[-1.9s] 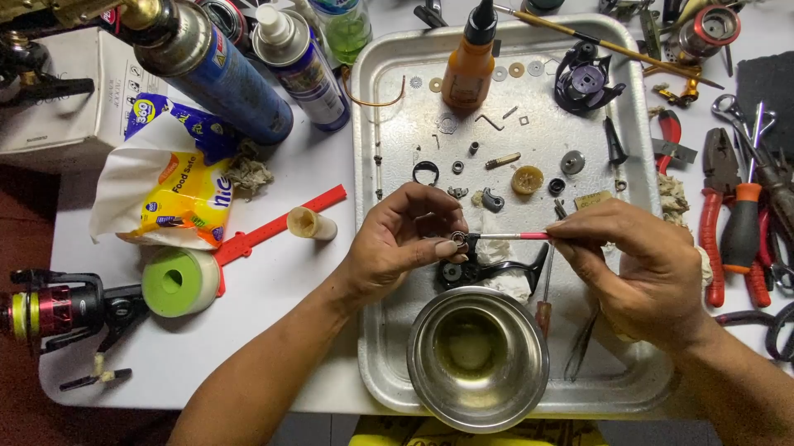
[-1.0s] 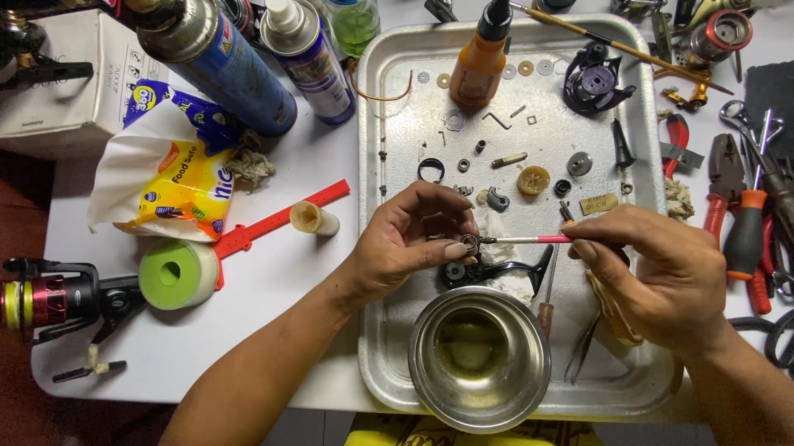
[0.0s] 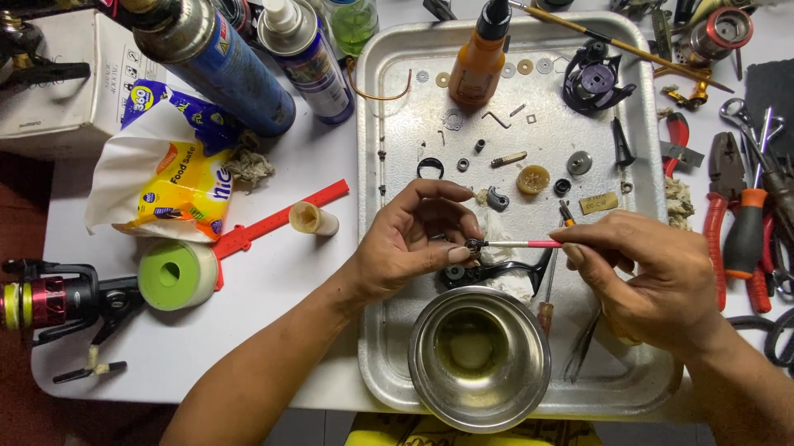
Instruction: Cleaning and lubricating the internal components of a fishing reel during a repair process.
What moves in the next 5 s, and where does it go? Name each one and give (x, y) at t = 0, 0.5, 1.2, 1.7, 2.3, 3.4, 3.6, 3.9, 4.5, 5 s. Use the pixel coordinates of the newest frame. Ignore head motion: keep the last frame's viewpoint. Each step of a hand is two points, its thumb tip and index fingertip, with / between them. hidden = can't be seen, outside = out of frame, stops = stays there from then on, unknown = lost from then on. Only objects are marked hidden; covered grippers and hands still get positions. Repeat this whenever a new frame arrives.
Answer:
small pink-handled brush: (557, 244) (577, 235) (567, 251) (540, 228) (537, 231) (533, 238) (534, 248) (529, 252) (536, 240) (534, 236)
right hand: (564, 252)/(555, 239) (591, 253)/(605, 225) (584, 249)/(578, 234) (547, 214)/(548, 204) (544, 217)/(545, 210) (548, 235)/(545, 226) (544, 243)/(543, 237) (544, 251)/(541, 240) (551, 232)/(548, 227) (550, 235)/(545, 222)

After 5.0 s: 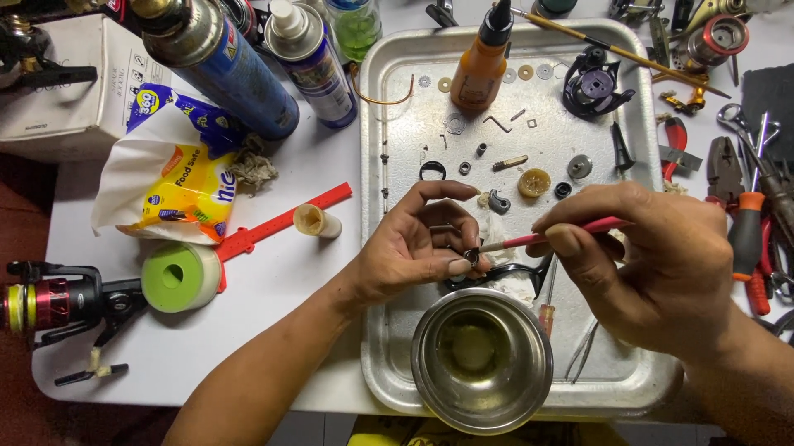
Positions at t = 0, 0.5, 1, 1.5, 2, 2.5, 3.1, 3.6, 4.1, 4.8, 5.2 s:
small pink-handled brush: (540, 237) (547, 241) (543, 240) (579, 222) (560, 225) (563, 232) (588, 237) (580, 266) (582, 283) (562, 279) (568, 286)
small metal ball bearing: (471, 256) (471, 256) (471, 255) (468, 250) (466, 251) (468, 252) (473, 254) (477, 258) (478, 257) (478, 257) (485, 278)
left hand: (462, 267)/(472, 197) (464, 266)/(470, 195) (464, 266)/(471, 198) (458, 259)/(465, 192) (455, 262)/(464, 193) (459, 263)/(465, 192) (464, 266)/(469, 198) (471, 271)/(473, 202) (472, 270)/(474, 201) (469, 266)/(474, 201) (477, 285)/(489, 217)
right hand: (556, 236)/(550, 223) (560, 234)/(557, 229) (559, 241)/(553, 229) (617, 222)/(602, 199) (608, 217)/(593, 212) (612, 226)/(595, 223) (640, 233)/(623, 227) (629, 273)/(612, 258) (628, 291)/(609, 271) (608, 294)/(586, 277) (610, 291)/(590, 280)

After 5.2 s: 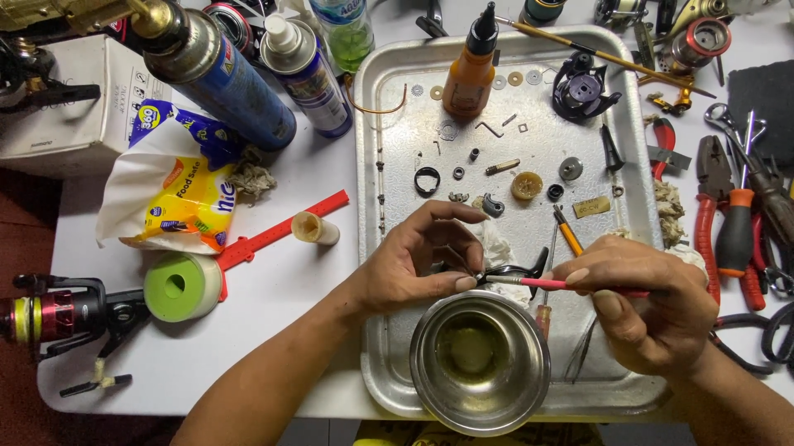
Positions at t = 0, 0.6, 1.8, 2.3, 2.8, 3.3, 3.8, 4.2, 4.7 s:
small pink-handled brush: (558, 285) (565, 276) (561, 284) (551, 303) (530, 324) (576, 282) (554, 294) (536, 303) (528, 306)
small metal ball bearing: (478, 279) (477, 291) (468, 280) (467, 271) (464, 263) (470, 268) (471, 271) stops
left hand: (470, 286)/(480, 219) (464, 297)/(489, 235) (455, 285)/(482, 222) (459, 279)/(478, 214) (456, 271)/(468, 205) (462, 277)/(472, 214) (473, 287)/(495, 242) (474, 279)/(502, 248) (476, 283)/(502, 256)
right hand: (599, 288)/(579, 278) (609, 275)/(591, 266) (616, 292)/(594, 284) (596, 311)/(571, 312) (561, 356)/(538, 335) (630, 294)/(611, 277) (581, 305)/(571, 295) (549, 312)/(542, 304) (523, 323)/(541, 305)

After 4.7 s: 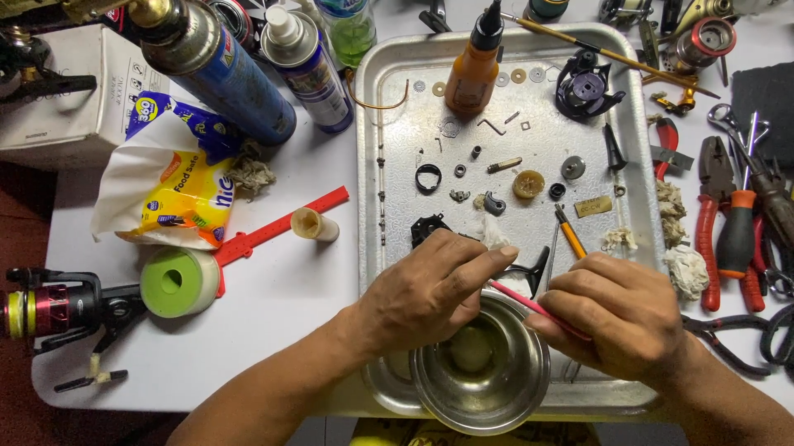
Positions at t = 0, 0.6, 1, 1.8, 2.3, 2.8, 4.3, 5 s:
small pink-handled brush: (531, 305) (548, 276) (549, 280) (549, 281) stops
left hand: (477, 281)/(506, 254) (484, 282)/(480, 224) (482, 282)/(482, 220) (479, 295)/(491, 225) (478, 293)/(492, 221) (478, 289)/(491, 220) stops
right hand: (525, 322)/(544, 304) (555, 289)/(554, 273) (561, 281)/(589, 294) (564, 288)/(569, 279) (585, 302)/(599, 301) (563, 301)/(571, 281) (574, 289)/(573, 271) (583, 299)/(589, 289)

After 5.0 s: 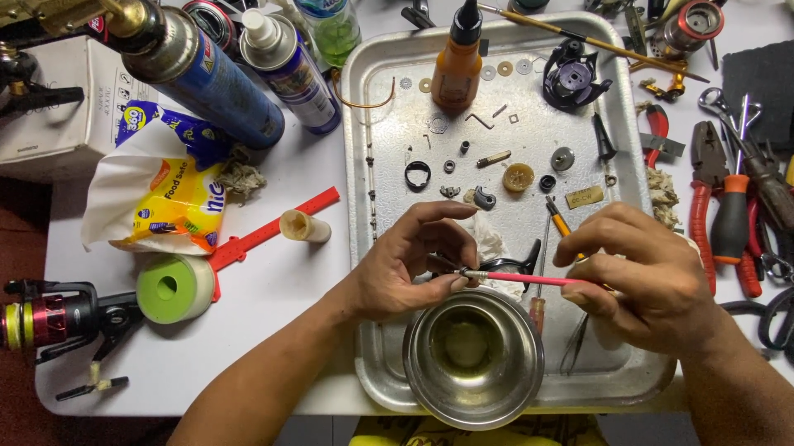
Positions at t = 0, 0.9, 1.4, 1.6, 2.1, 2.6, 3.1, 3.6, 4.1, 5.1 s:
small pink-handled brush: (538, 280) (537, 275) (538, 282) (537, 282) (535, 275) (525, 276) (524, 283) (524, 278) (524, 272) (524, 262)
right hand: (567, 292)/(575, 282) (557, 284)/(559, 266) (566, 298)/(585, 290) (562, 293)/(581, 283) (550, 281)/(547, 264) (542, 286)/(544, 265) (553, 299)/(568, 288) (538, 296)/(555, 282) (539, 278)/(562, 277) (539, 273)/(540, 251)

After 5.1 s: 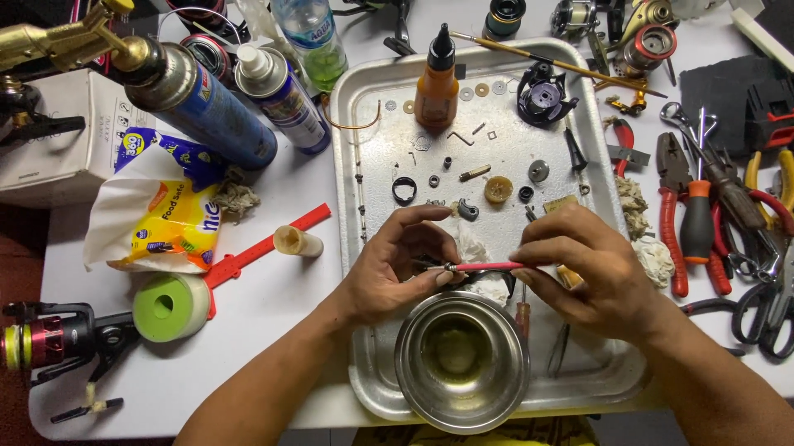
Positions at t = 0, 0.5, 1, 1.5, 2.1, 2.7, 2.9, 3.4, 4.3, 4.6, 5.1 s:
small pink-handled brush: (501, 265) (498, 253) (496, 263) (497, 264) (496, 265) (522, 258) (561, 242) (529, 264) (535, 268) (552, 258) (526, 263)
small metal ball bearing: (448, 266) (446, 257) (445, 260) (447, 260) (445, 260) (442, 253) (437, 247) (440, 261) (442, 260) (440, 256) (446, 267)
left hand: (451, 277)/(450, 214) (446, 266)/(440, 204) (445, 269)/(442, 206) (447, 270)/(444, 209) (445, 268)/(442, 207) (439, 263)/(436, 206) (428, 255)/(423, 190) (436, 273)/(437, 203) (435, 270)/(434, 200) (434, 266)/(433, 198) (446, 279)/(446, 214)
right hand: (516, 275)/(515, 254) (514, 255)/(513, 255) (523, 261)/(528, 278) (526, 264)/(530, 283) (527, 260)/(534, 286) (545, 267)/(540, 255) (609, 248)/(604, 231) (559, 271)/(555, 263) (569, 275)/(566, 263) (593, 261)/(591, 248) (552, 271)/(543, 255)

